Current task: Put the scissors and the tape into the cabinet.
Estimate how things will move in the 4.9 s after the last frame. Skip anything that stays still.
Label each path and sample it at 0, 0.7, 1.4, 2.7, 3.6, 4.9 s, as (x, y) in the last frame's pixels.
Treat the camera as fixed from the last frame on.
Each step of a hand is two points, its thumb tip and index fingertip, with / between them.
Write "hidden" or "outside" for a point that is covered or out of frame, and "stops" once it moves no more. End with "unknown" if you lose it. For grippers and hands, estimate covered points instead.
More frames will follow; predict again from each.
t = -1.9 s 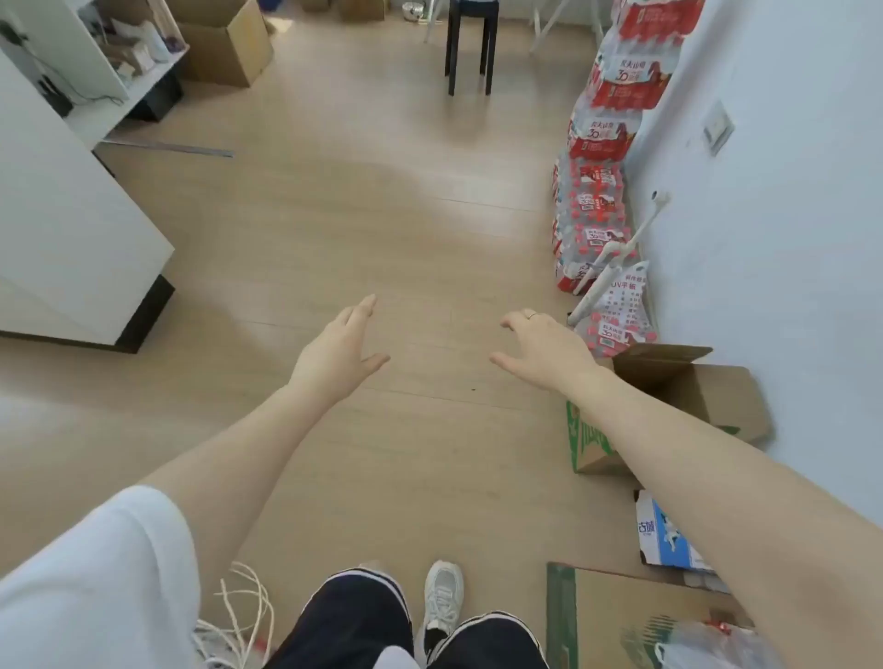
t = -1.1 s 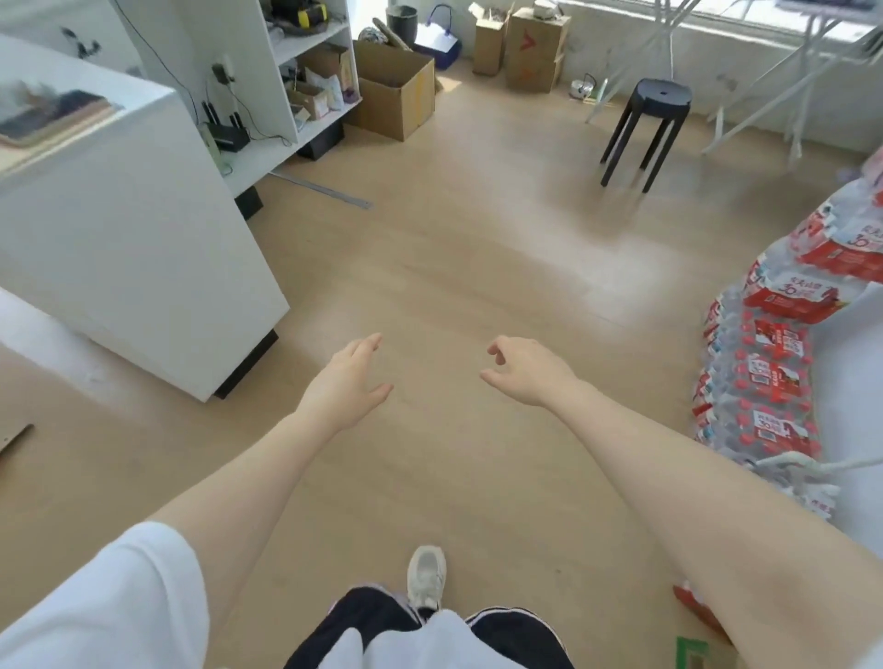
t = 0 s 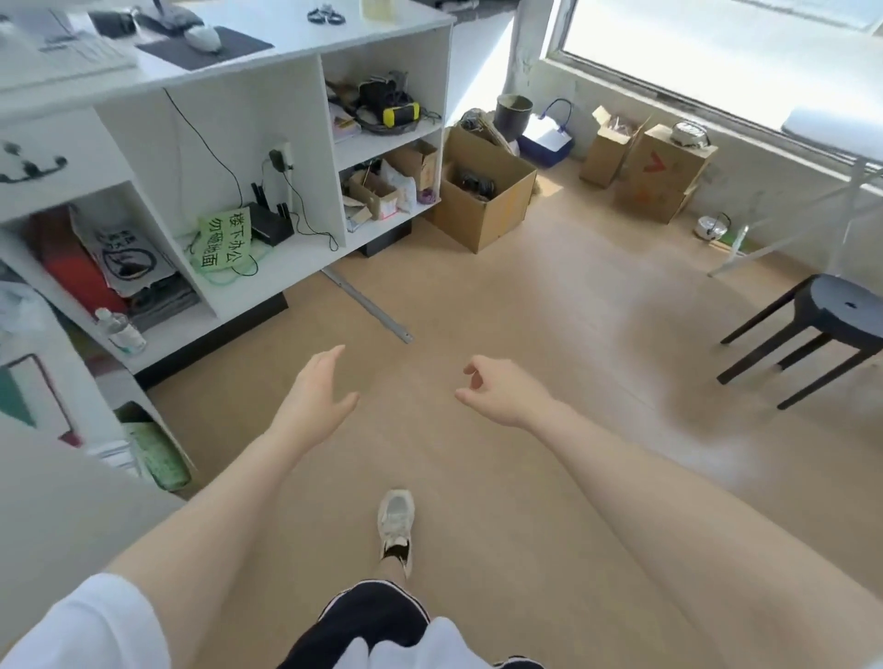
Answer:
blue-handled scissors: (326, 15) (326, 15) (326, 15) (342, 12) (417, 82) hidden
roll of clear packing tape: (378, 8) (378, 8) (378, 8) outside (456, 75) (414, 83)
left hand: (355, 391)/(339, 343) (406, 159)/(402, 132) (348, 45)/(339, 25) (336, 21)/(330, 22) (411, 90)/(407, 89) (383, 99)/(380, 100)
right hand: (456, 385)/(466, 367) (458, 159)/(464, 162) (370, 47)/(370, 50) (387, 17)/(385, 11) (455, 98)/(454, 92) (418, 96)/(415, 83)

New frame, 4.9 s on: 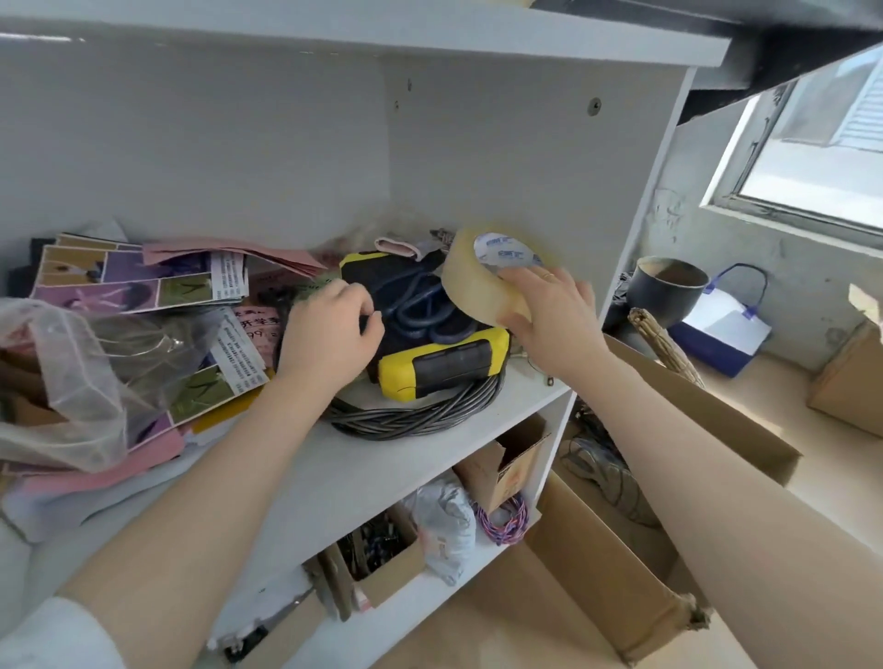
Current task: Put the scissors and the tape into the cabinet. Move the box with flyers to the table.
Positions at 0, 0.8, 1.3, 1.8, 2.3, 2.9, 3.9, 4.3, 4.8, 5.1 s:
roll of clear packing tape: (497, 273) (418, 232) (418, 232) (418, 232) hidden hidden hidden hidden hidden hidden
left hand: (375, 310)/(366, 312) (344, 332)/(342, 324) outside/(39, 561) unknown
right hand: (506, 306)/(496, 263) (457, 325)/(448, 297) (410, 518)/(380, 443) unknown

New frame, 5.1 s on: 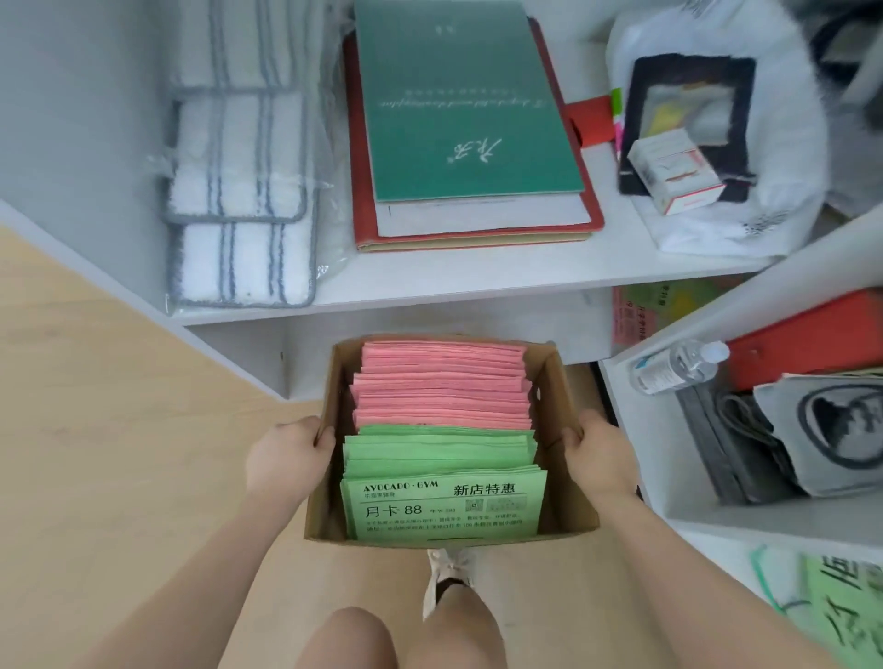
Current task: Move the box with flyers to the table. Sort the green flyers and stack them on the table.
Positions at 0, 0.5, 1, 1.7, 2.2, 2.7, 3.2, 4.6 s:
cardboard box of pink and green flyers: (448, 439) outside hidden hidden hidden hidden hidden hidden

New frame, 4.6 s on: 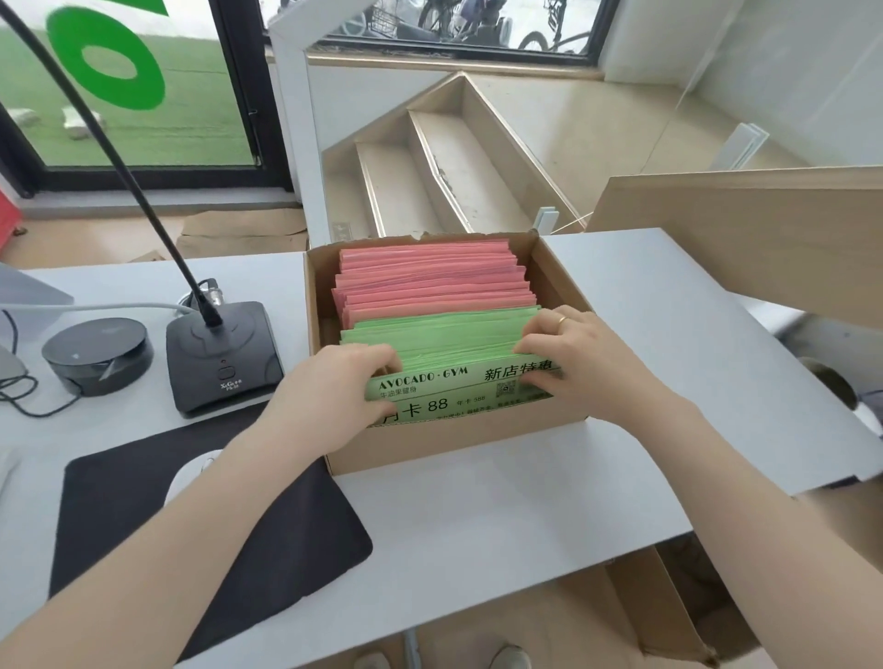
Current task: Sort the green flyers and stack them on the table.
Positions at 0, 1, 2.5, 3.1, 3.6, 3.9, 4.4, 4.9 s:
stack of green flyers (88 monthly card): (453, 390) (723, 351) (731, 432) (722, 368) (672, 286) (666, 278) (668, 265) (673, 264)
left hand: (399, 390)/(402, 358) (703, 385)/(716, 363) (693, 451)/(680, 413) (660, 343)/(670, 323) (645, 248)/(619, 243) (663, 261)/(659, 260) (659, 251)/(644, 254) (668, 263)/(683, 259)
right hand: (528, 383)/(520, 361) (790, 333)/(787, 315) (784, 431)/(799, 404) (776, 362)/(768, 342) (722, 293)/(719, 284) (721, 286)/(707, 281) (715, 279)/(699, 277) (702, 277)/(687, 270)

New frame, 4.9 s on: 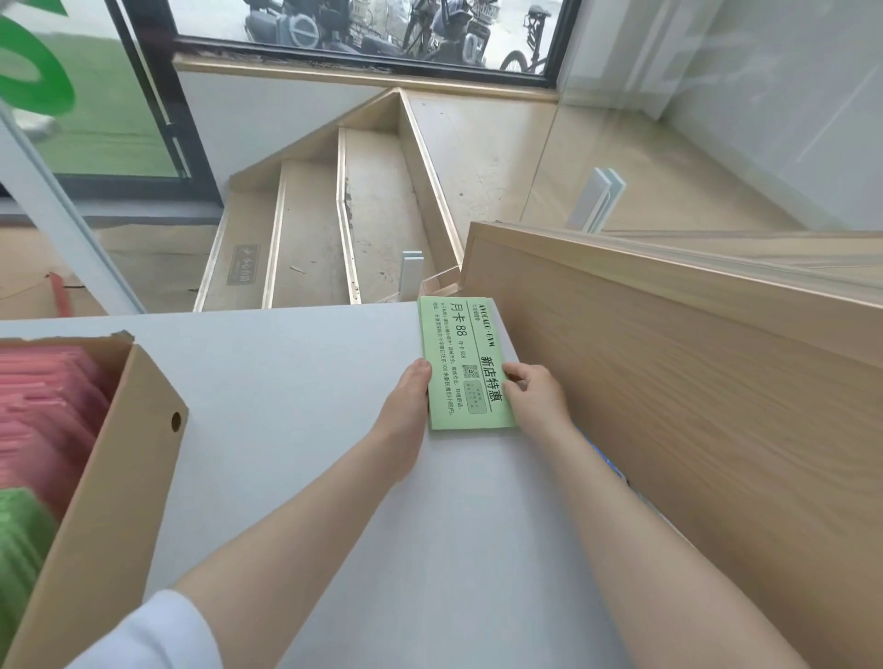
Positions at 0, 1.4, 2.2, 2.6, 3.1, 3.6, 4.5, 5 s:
stack of green flyers (365 annual card): hidden outside outside (44, 578) (386, 625) (378, 611) (387, 593) (425, 473)
left hand: (431, 367)/(455, 363) outside outside outside outside (236, 618)/(260, 650) (255, 611)/(257, 600) (332, 432)/(315, 405)
right hand: (507, 382)/(497, 367) outside outside (41, 648)/outside (466, 648)/(451, 647) (466, 599)/(482, 603) (501, 621)/(502, 592) (514, 520)/(494, 518)

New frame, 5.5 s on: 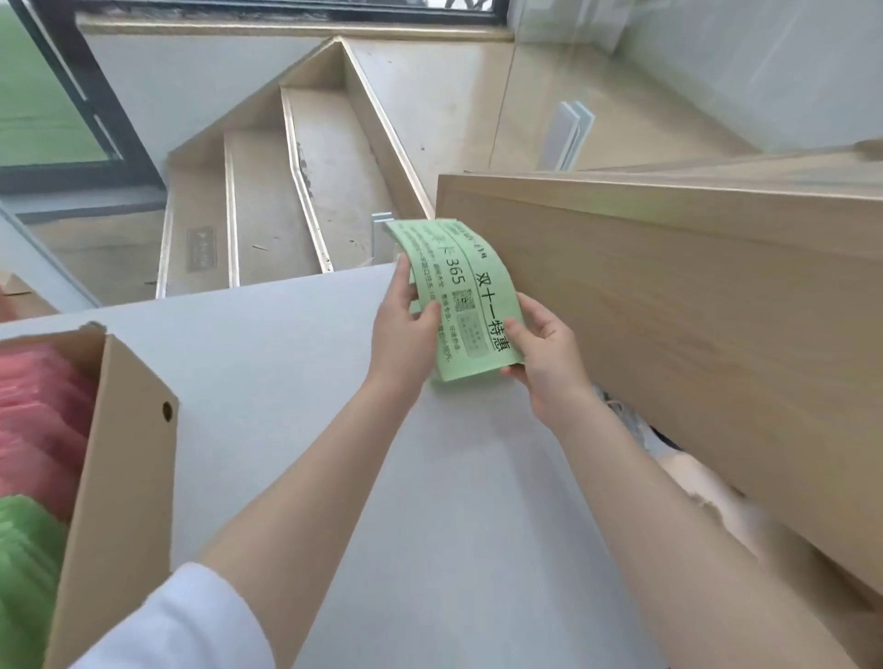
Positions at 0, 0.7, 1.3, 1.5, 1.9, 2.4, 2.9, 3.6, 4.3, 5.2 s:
stack of green flyers (365 annual card): (457, 297) (453, 323) (457, 329) (457, 328) (455, 318) (452, 314) stops
stack of green flyers (88 monthly card): outside outside outside outside outside outside outside outside outside (238, 607)
left hand: (430, 304)/(418, 242) (424, 309)/(409, 296) (412, 266)/(411, 253) (413, 263)/(405, 257) (433, 347)/(430, 330) (427, 341)/(405, 305) (59, 491)/(95, 422) outside outside outside
right hand: (505, 320)/(503, 289) (490, 306)/(491, 287) (475, 273)/(454, 264) (472, 259)/(447, 259) (514, 326)/(505, 314) (495, 322)/(497, 287) (169, 442)/(144, 446) outside outside (249, 668)/(248, 623)

